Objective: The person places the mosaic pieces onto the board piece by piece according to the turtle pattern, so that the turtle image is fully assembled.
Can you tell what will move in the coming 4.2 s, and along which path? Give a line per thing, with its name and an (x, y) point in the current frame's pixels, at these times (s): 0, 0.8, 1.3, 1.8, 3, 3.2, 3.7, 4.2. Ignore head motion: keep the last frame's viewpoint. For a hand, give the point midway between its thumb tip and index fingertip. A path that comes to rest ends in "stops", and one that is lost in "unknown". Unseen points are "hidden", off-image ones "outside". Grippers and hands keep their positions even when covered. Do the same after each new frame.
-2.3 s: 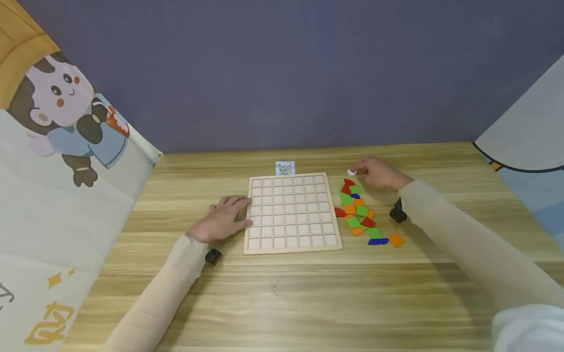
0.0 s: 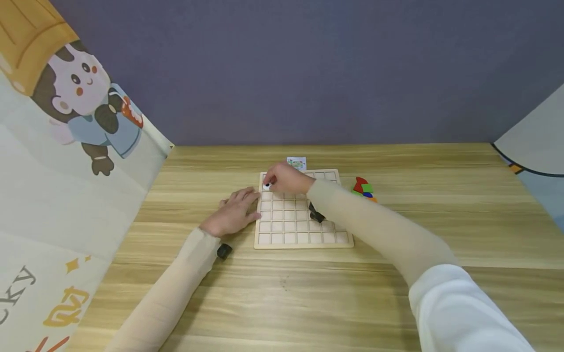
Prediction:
right hand: (269, 187) (268, 186) (284, 179) (310, 179) (369, 188) (373, 188) (378, 188) (378, 185)

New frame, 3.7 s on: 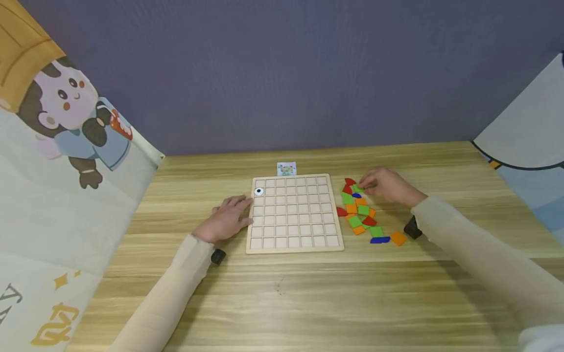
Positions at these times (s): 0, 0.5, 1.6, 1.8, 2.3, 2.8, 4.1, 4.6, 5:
green square mosaic piece: (357, 188) (358, 186) (340, 178) (337, 177) (326, 175) (308, 175) (287, 182) (279, 186) (276, 189)
right hand: (365, 191) (365, 188) (346, 182) (344, 180) (332, 178) (314, 178) (292, 185) (284, 188) (280, 190)

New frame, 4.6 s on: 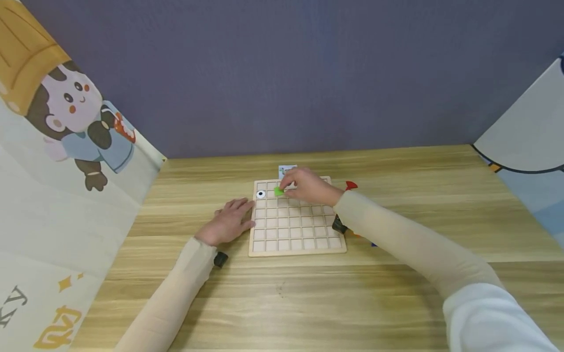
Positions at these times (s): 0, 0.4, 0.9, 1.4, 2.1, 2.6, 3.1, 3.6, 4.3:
green square mosaic piece: (279, 192) (275, 195) (271, 193) (266, 195) (262, 202) stops
right hand: (283, 194) (279, 196) (274, 194) (271, 195) (285, 194) (309, 190) (334, 183) (340, 183) (357, 181)

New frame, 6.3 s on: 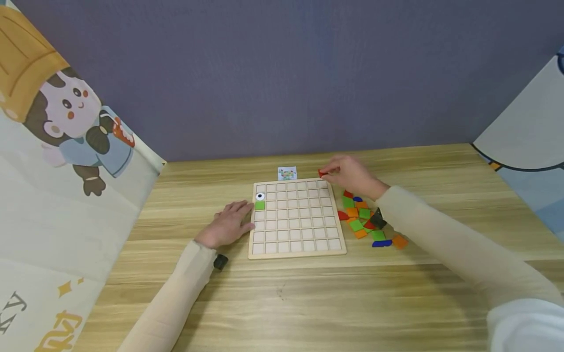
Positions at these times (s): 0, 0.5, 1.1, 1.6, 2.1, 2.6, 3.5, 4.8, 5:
red quarter-circle mosaic piece: (323, 174) (310, 176) (298, 180) (289, 185) (275, 197) (268, 197) stops
right hand: (324, 178) (312, 179) (299, 184) (289, 189) (275, 199) (269, 200) (292, 182) (354, 200) (356, 198)

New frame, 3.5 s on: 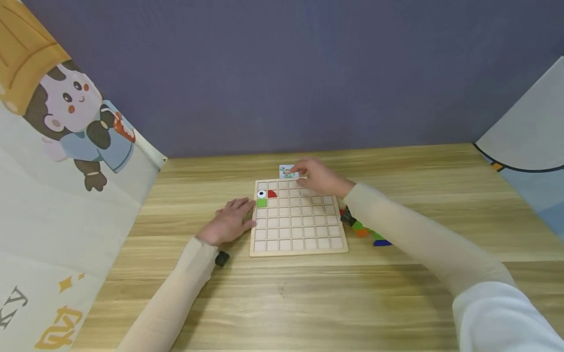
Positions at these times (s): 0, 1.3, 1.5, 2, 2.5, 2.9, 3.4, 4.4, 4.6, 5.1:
red quarter-circle mosaic piece: hidden (351, 190) (351, 191) (354, 186) hidden hidden hidden (357, 180) stops
green square mosaic piece: (349, 197) (349, 197) (349, 197) (349, 195) (349, 190) (347, 188) (341, 187) (309, 186) (303, 188) (285, 198)
right hand: (295, 178) (357, 196) (358, 194) (357, 194) (355, 193) (354, 192) (345, 191) (314, 189) (306, 192) (287, 202)

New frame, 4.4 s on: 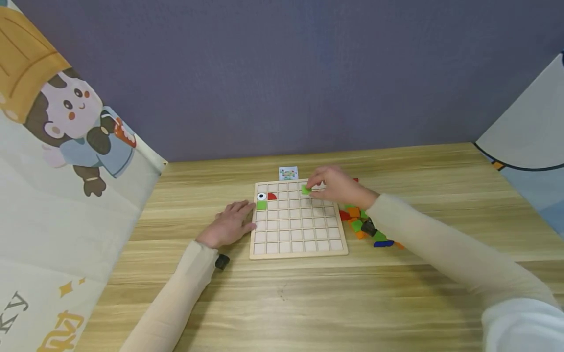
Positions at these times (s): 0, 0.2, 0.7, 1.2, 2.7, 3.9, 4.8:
green square mosaic piece: (306, 191) (299, 193) (282, 203) (269, 209) stops
right hand: (310, 194) (302, 196) (284, 206) (273, 211) (300, 205) (361, 220) (368, 224)

